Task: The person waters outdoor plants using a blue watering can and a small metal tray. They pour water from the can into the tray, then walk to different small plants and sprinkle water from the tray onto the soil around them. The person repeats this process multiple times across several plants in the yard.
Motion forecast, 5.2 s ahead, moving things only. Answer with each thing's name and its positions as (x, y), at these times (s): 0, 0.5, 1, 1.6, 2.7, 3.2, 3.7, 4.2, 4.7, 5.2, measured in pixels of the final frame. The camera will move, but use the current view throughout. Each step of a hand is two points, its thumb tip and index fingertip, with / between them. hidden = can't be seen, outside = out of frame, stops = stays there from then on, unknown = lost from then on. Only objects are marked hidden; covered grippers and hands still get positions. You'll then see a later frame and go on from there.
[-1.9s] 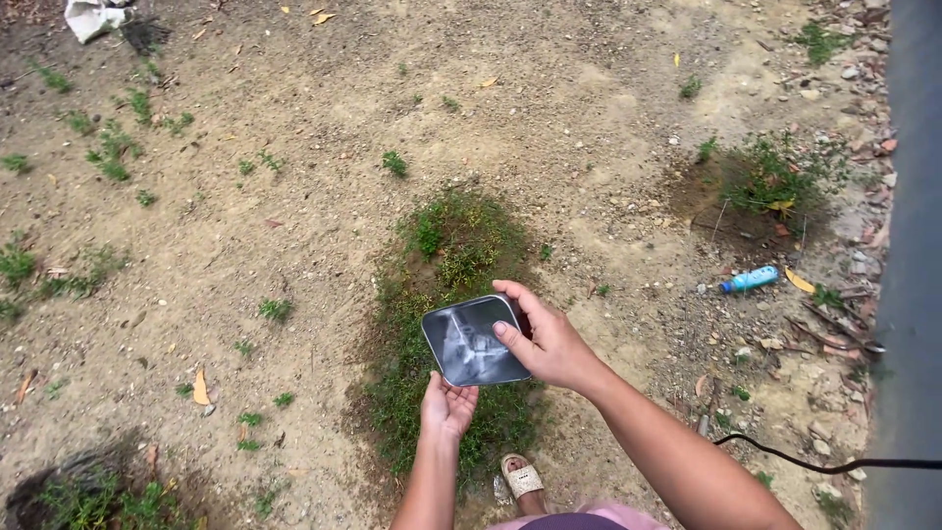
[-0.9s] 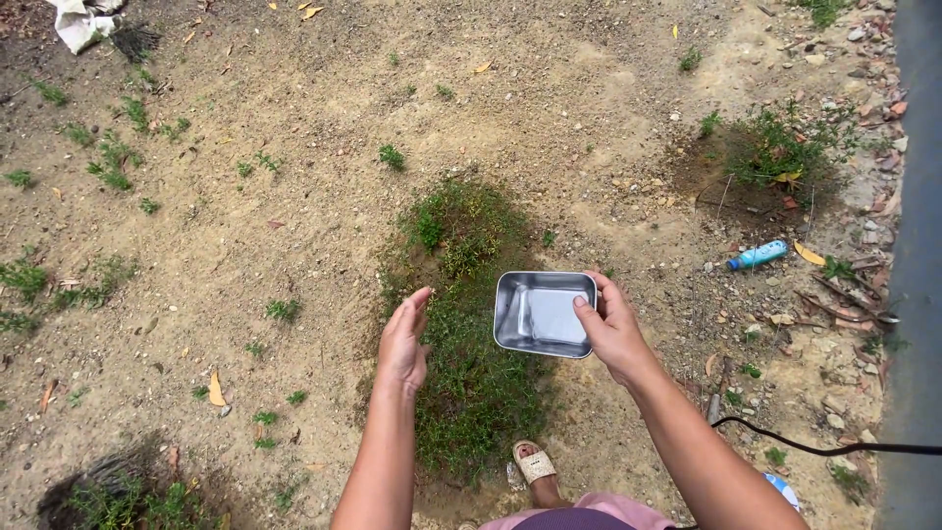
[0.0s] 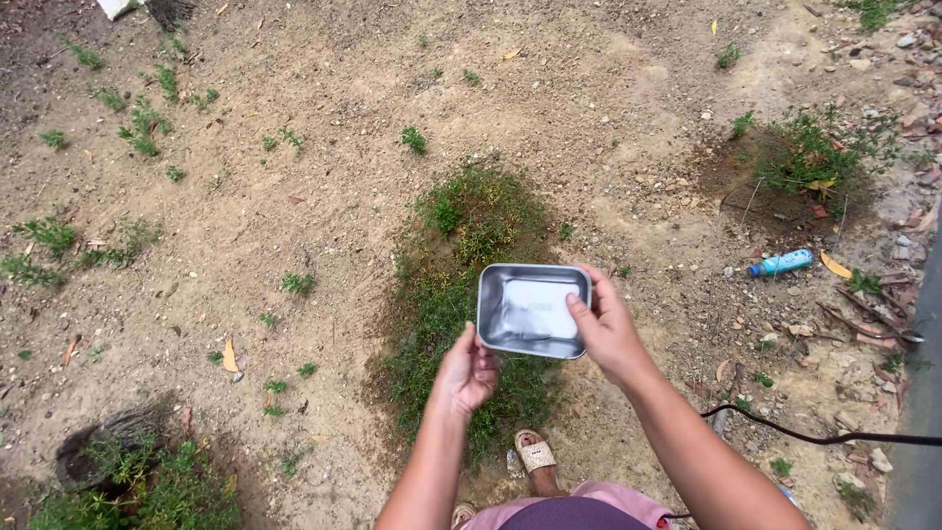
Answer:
small metal tray: (534, 311) (555, 289) (477, 302) (520, 264) (472, 294) (470, 283) (502, 289) (452, 324) (505, 286) (537, 265)
left hand: (470, 324)/(479, 344) (289, 293)/(317, 282) (417, 341)/(434, 338) (414, 255)/(442, 256) (430, 325)/(446, 322) (445, 297)/(450, 306) (399, 290)/(415, 288) (423, 336)/(440, 335) (420, 302)/(443, 305) (423, 312)/(407, 300)
right hand: (570, 301)/(572, 266) (589, 275)/(600, 245) (508, 302)/(507, 255) (550, 258)/(563, 224) (499, 307)/(496, 260) (498, 298)/(495, 252) (529, 290)/(538, 247) (478, 351)/(464, 313) (526, 310)/(531, 270) (552, 289)/(559, 257)

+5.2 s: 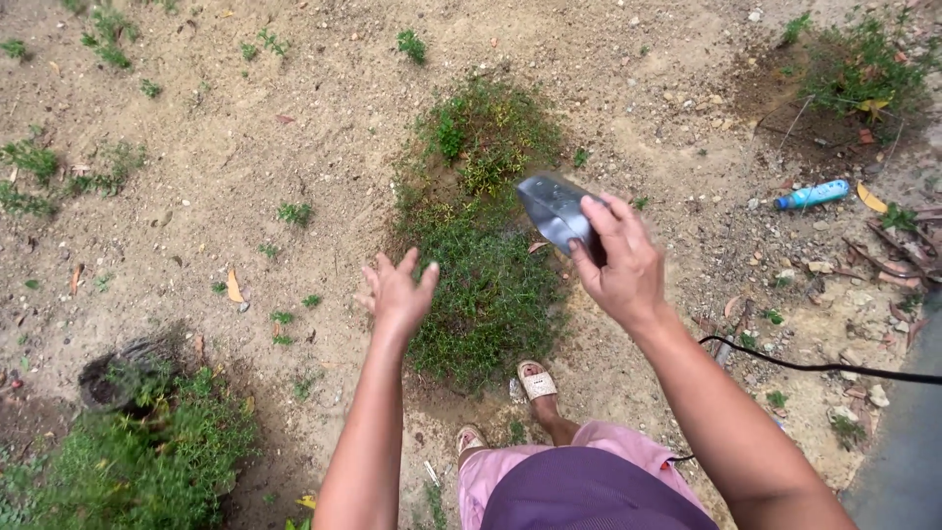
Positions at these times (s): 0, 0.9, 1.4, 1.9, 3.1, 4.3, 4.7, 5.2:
small metal tray: (561, 216) (626, 337) outside outside outside outside outside outside
left hand: (429, 266)/(411, 251) (446, 339)/(439, 302) (473, 391)/(466, 357) outside outside outside outside outside
right hand: (576, 244)/(589, 207) (639, 361)/(671, 335) outside outside outside outside outside outside

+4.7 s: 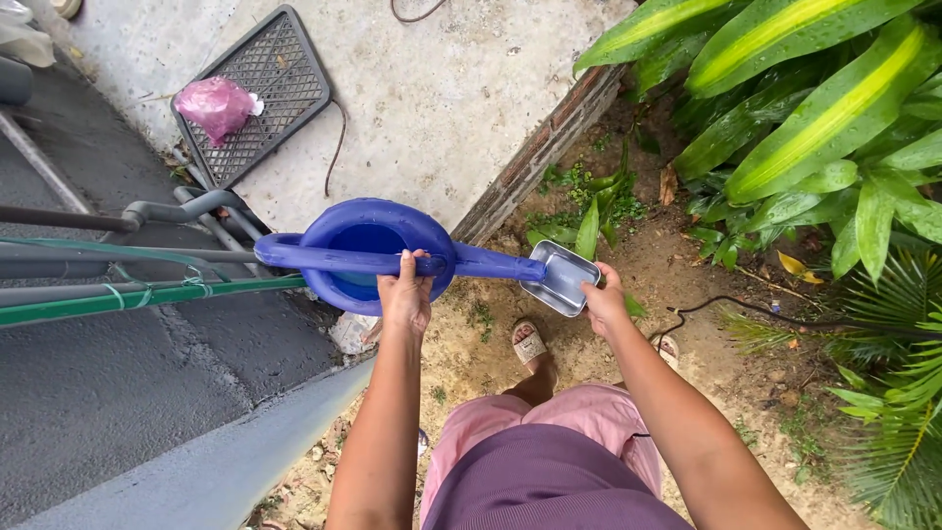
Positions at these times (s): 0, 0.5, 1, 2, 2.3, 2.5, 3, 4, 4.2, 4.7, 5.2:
small metal tray: (561, 278) (564, 281) (565, 285) (558, 284) (541, 277) (537, 278) (523, 303) outside outside outside outside
blue watering can: (377, 258) (382, 263) (383, 264) (367, 258) (335, 249) (333, 250) (372, 245) (372, 245) (372, 245) hidden hidden
left hand: (407, 248)/(399, 252) (420, 257)/(413, 261) (424, 261)/(418, 266) (392, 253)/(391, 256) (314, 233)/(317, 249) (285, 234)/(289, 250) (357, 316)/(345, 317) outside outside outside outside
right hand: (583, 280)/(598, 261) (583, 287)/(597, 265) (585, 293)/(597, 269) (577, 298)/(589, 269) (566, 290)/(575, 257) (564, 291)/(571, 256) (559, 302)/(551, 263) outside outside outside outside

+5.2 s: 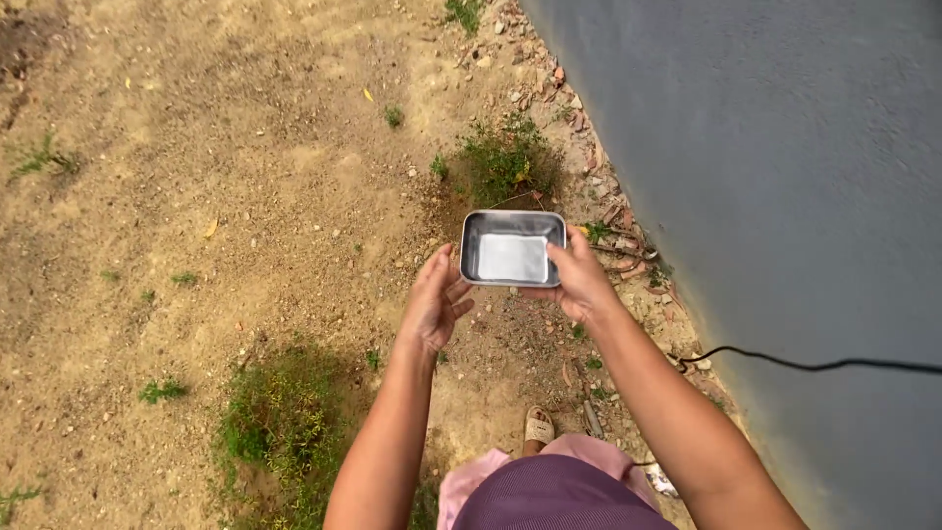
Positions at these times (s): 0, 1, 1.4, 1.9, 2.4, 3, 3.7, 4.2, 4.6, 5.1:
small metal tray: (512, 249) (491, 35) (447, 18) (443, 3) outside outside outside outside outside outside
left hand: (446, 253)/(450, 247) (408, 26)/(419, 38) outside/(438, 2) outside outside outside outside outside outside outside
right hand: (549, 251)/(557, 231) (514, 31)/(526, 22) (475, 13)/(485, 12) outside/(495, 13) (496, 2)/(482, 16) outside outside (462, 10)/(455, 28) outside outside

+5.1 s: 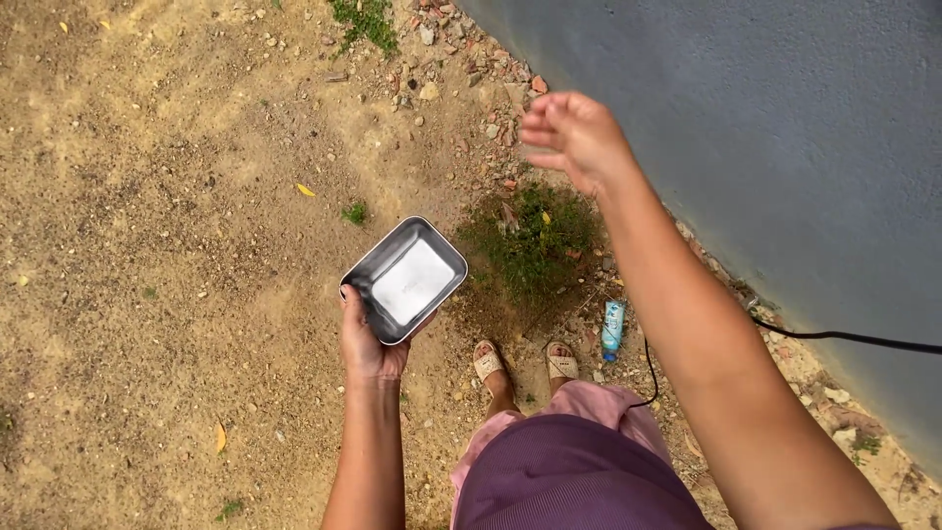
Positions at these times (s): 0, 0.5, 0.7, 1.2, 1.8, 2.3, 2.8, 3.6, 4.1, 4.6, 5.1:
small metal tray: (403, 280) (437, 273) (432, 276) (426, 275) (446, 271) (413, 292) (404, 309) (416, 308) (422, 306) (457, 292) (422, 299)
left hand: (345, 283)/(371, 268) (376, 273)/(377, 258) (371, 277)/(376, 263) (368, 278)/(399, 265) (385, 272)/(392, 262) (351, 300)/(366, 288) (343, 318)/(362, 307) (358, 319)/(364, 306) (366, 313)/(395, 296) (398, 292)/(401, 278) (367, 307)/(378, 293)
right hand: (547, 108)/(532, 110) (495, 226)/(486, 250) (489, 212)/(491, 239) (556, 103)/(537, 114) (517, 212)/(509, 231) (458, 203)/(452, 221) (543, 127)/(525, 135) (474, 232)/(476, 258) (569, 124)/(548, 126) (518, 243)/(510, 260) (458, 194)/(450, 202)

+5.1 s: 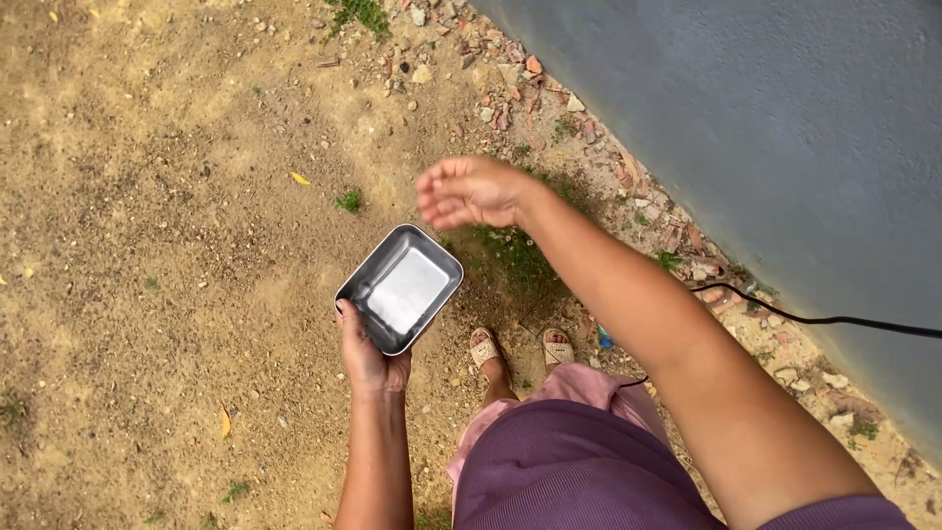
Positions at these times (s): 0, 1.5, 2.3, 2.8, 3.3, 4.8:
small metal tray: (399, 289) (409, 292) (422, 293) (410, 293) (414, 293) (394, 314)
left hand: (341, 298)/(354, 283) (348, 296)/(356, 280) (364, 298)/(368, 284) (349, 304)/(353, 288) (355, 300)/(372, 286) (334, 326)/(349, 308)
right hand: (432, 182)/(424, 190) (494, 242)/(490, 259) (499, 223)/(491, 240) (474, 198)/(473, 222) (561, 80)/(543, 80) (488, 135)/(469, 133)

